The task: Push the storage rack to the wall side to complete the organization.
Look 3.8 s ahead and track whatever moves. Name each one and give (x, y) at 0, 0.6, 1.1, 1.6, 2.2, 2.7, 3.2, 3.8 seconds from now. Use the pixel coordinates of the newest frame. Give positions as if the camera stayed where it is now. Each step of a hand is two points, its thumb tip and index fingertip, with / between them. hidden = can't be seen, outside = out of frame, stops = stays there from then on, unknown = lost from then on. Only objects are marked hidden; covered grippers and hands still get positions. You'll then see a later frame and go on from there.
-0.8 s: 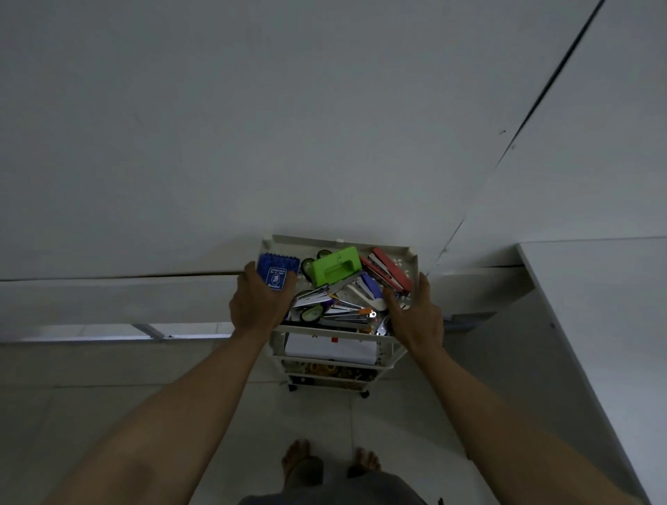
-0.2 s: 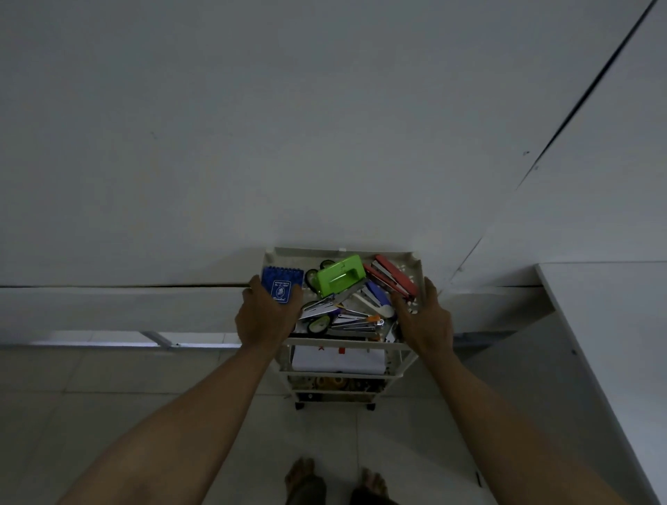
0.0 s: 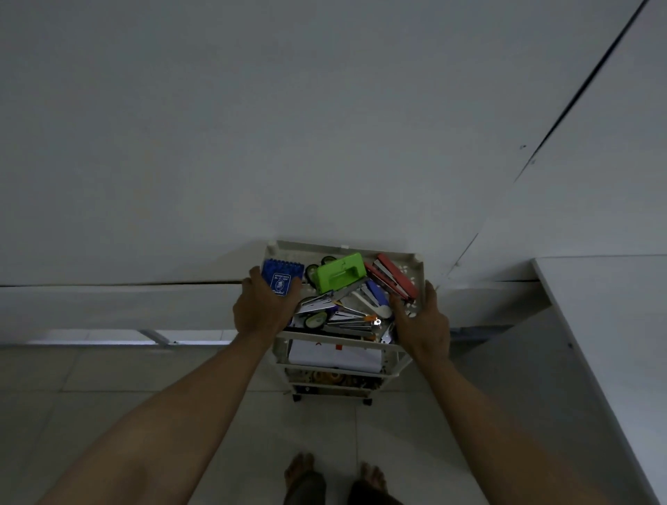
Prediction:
white wheeled storage rack with stationery: (340, 323) (339, 336) (338, 332) (336, 332) (344, 335) (345, 329) (341, 343) (341, 353)
left hand: (295, 280)/(261, 273) (328, 326)/(286, 276) (338, 340)/(285, 283) (314, 303)/(264, 273) (311, 293)/(282, 274) (311, 291)/(282, 269) (314, 312)/(273, 277) (318, 311)/(287, 274)
right hand: (393, 296)/(424, 283) (389, 302)/(425, 275) (370, 345)/(386, 276) (368, 344)/(389, 274) (372, 347)/(407, 287) (373, 345)/(403, 287) (376, 363)/(409, 292) (366, 335)/(396, 282)

